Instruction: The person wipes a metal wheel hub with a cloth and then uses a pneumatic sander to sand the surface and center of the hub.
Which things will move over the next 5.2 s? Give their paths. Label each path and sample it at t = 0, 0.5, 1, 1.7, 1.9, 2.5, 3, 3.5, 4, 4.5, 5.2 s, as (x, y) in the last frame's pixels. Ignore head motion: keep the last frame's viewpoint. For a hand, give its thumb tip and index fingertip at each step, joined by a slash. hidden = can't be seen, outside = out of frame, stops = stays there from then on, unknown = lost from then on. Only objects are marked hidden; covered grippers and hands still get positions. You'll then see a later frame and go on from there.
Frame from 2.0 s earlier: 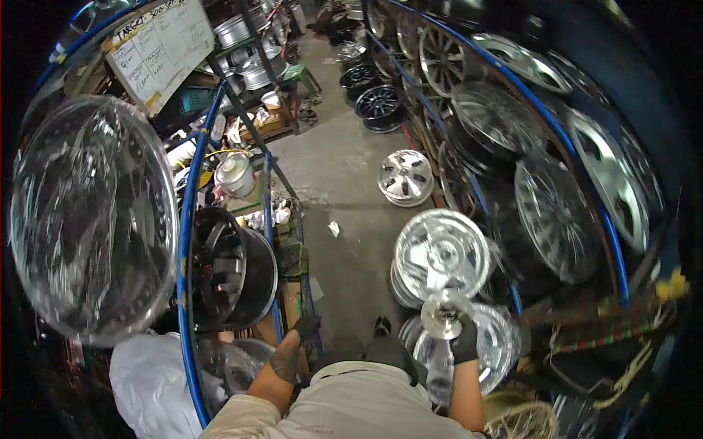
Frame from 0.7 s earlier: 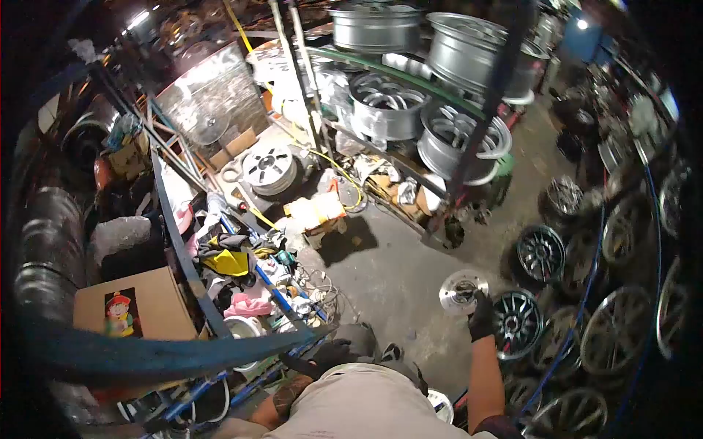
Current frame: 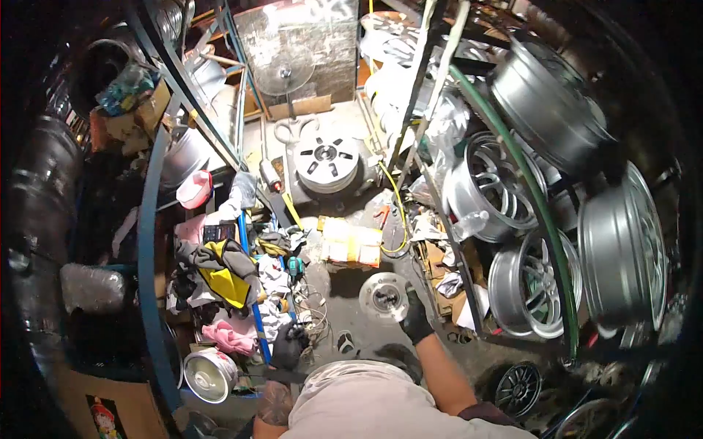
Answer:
round metal wheel hub cap: (386, 296) (358, 247) (326, 222) (338, 212) (339, 215) (355, 223) (351, 215) (352, 219) (355, 213) (347, 219) (350, 220)
red air blow gun: (383, 213) (383, 213) (383, 213) (383, 213) (383, 213) (383, 213) (383, 211) (393, 229) (403, 222) (369, 222) (368, 216)
yellow air hose: (395, 203) (395, 203) (395, 203) (395, 203) (395, 203) (395, 203) (395, 203) (378, 190) (386, 190) (393, 193) (398, 202)
left hand: (294, 327)/(298, 320) (348, 245)/(352, 242) (322, 222)/(323, 218) (336, 214)/(339, 212) (337, 216)/(340, 214) (355, 218)/(352, 223) (353, 213)/(348, 215) (352, 217)/(349, 219) (354, 213)/(355, 213) (346, 219)/(346, 219) (348, 220)/(348, 220)
right hand: (408, 286)/(393, 283) (372, 225)/(361, 237) (344, 239)/(348, 228) (352, 242)/(354, 242) (353, 243)/(355, 243) (407, 244)/(406, 242) (383, 218)/(385, 210) (396, 228)/(396, 235) (398, 222)/(400, 219) (372, 223)/(375, 222) (369, 219)/(373, 219)

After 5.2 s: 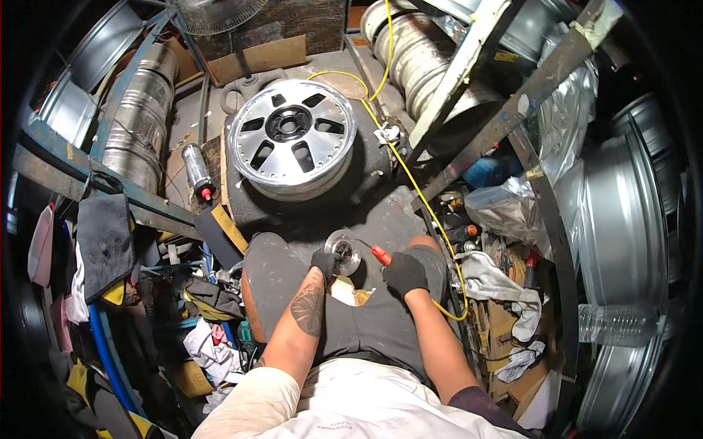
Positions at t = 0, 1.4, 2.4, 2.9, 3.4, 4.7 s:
round metal wheel hub cap: (343, 252) (347, 245) (368, 246) (367, 240) (355, 243) (256, 328)
red air blow gun: (380, 256) (378, 272) (411, 294) (451, 276) (426, 302) hidden
yellow air hose: (431, 214) (443, 230) (498, 252) (486, 235) (430, 239) hidden
left hand: (339, 254)/(338, 252) (335, 249)/(338, 248) (341, 245)/(345, 241) (339, 244)/(342, 240) (335, 249)/(337, 238) (277, 291)/(281, 284)
right hand: (387, 267)/(393, 265) (390, 281)/(395, 279) (421, 306)/(427, 299) (447, 287)/(453, 284) (430, 305)/(429, 304) (311, 269)/(294, 277)

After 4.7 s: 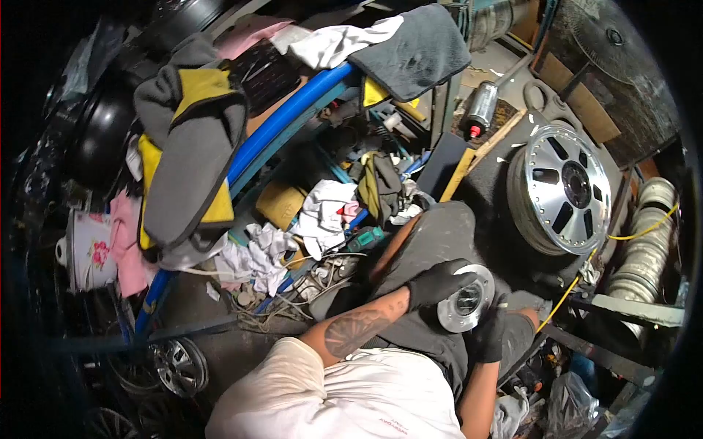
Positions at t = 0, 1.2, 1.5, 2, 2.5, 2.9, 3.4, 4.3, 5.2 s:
round metal wheel hub cap: (466, 299) (494, 321) (494, 321) (494, 321) (435, 301) (493, 311) (524, 306) (508, 319) (512, 314)
olive-yellow and grey cloth: (377, 185) (379, 180) (407, 203) (480, 308) (455, 326) (462, 316) (491, 311) (517, 378) (482, 335)
left hand: (472, 277)/(473, 273) (374, 184)/(366, 183) (447, 210)/(460, 191) (493, 396)/(532, 397) (421, 279)/(425, 267) (473, 320)/(486, 286) (492, 319)/(507, 294) (480, 278)/(495, 292) (478, 286)/(495, 294)
right hand: (502, 295)/(483, 280) (477, 320)/(468, 313) (497, 302)/(532, 274) (513, 336)/(533, 321) (444, 310)/(452, 290) (453, 305)/(452, 283) (486, 303)/(506, 289) (504, 368)/(526, 363) (446, 349)/(475, 319)

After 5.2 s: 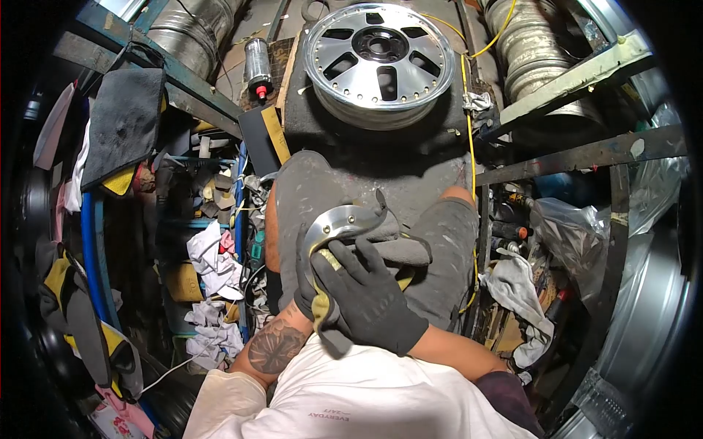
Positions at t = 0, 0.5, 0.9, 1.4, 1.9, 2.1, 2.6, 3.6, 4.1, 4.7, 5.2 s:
round metal wheel hub cap: (341, 236) (342, 264) (345, 269) (348, 267) (328, 262) (326, 263) (326, 264) (329, 267) (331, 276) (326, 275) (301, 257)
olive-yellow and grey cloth: (368, 263) (378, 277) (365, 294) (441, 283) (435, 254) (429, 255) (380, 259) (393, 276) (390, 273) (413, 282) (415, 257)
left hand: (308, 231)/(347, 217) (290, 237)/(355, 229) (310, 240)/(373, 238) (299, 232)/(370, 234) (280, 236)/(333, 226) (279, 235)/(333, 228) (272, 241)/(326, 226) (273, 239)/(331, 225) (278, 240)/(345, 234) (280, 242)/(337, 234) (259, 238)/(293, 226)
right hand: (327, 310)/(319, 267) (361, 308)/(373, 261) (356, 308)/(351, 265) (415, 284)/(409, 257) (474, 257)/(461, 240) (462, 258)/(446, 245) (363, 301)/(355, 262) (371, 304)/(371, 263) (373, 313)/(364, 282) (398, 304)/(395, 296) (401, 254)/(400, 231)

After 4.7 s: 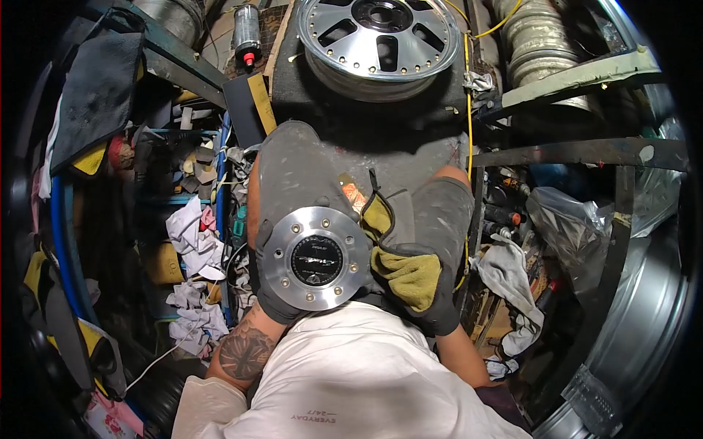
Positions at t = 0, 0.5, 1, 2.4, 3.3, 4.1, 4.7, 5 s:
round metal wheel hub cap: (316, 259) (286, 237) (304, 246) stops
red air blow gun: hidden hidden hidden hidden (449, 248) (460, 176) stops
olive-yellow and grey cloth: (404, 263) (408, 237) (353, 173) (200, 165) stops
yellow air hose: hidden hidden hidden (444, 175) (463, 168) (479, 184) (498, 228) (502, 225)
left hand: (265, 222)/(329, 212) (241, 215)/(279, 202) (287, 223)/(286, 199) (205, 197)/(185, 171) (453, 309)/(463, 308) (442, 285)/(449, 271) (448, 258)/(452, 252) (443, 246)/(457, 245)
right hand: (393, 290)/(390, 282) (398, 237)/(398, 211) (339, 212)/(343, 196) (429, 255)/(425, 258) (450, 272)/(444, 275) (460, 279)/(455, 276) (543, 289)/(557, 289) (544, 294)/(558, 291)

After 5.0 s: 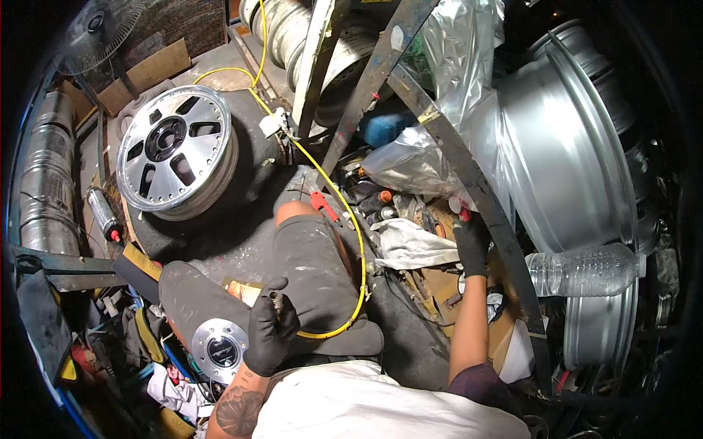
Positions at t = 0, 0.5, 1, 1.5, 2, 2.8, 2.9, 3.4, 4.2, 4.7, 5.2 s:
red pneumatic sander with blue pad: (465, 215) (446, 257) (366, 259) (356, 258) (344, 233) (292, 268) (287, 295) (271, 328) (269, 329) (275, 323) (267, 327)
yellow air hose: (354, 219) (350, 218) (324, 192) (332, 205) (278, 182) (283, 185) (278, 190) (279, 192) (289, 194) (292, 193) (286, 196)
left hand: (265, 295)/(286, 283) (302, 310)/(307, 304) (306, 329)/(306, 309) (304, 331)/(302, 314) (339, 320)/(331, 302) (241, 328)/(250, 306) (237, 316)/(245, 293) (249, 314)/(262, 300) (209, 311)/(212, 285) (234, 311)/(255, 299) (231, 311)/(255, 310)
right hand: (455, 229)/(466, 216) (445, 246)/(432, 236) (379, 260)/(342, 246) (372, 256)/(330, 246) (364, 224)/(321, 233) (303, 296)/(306, 285) (306, 322)/(304, 306) (279, 359)/(279, 335) (278, 349)/(270, 327) (284, 353)/(279, 322) (274, 356)/(266, 336)

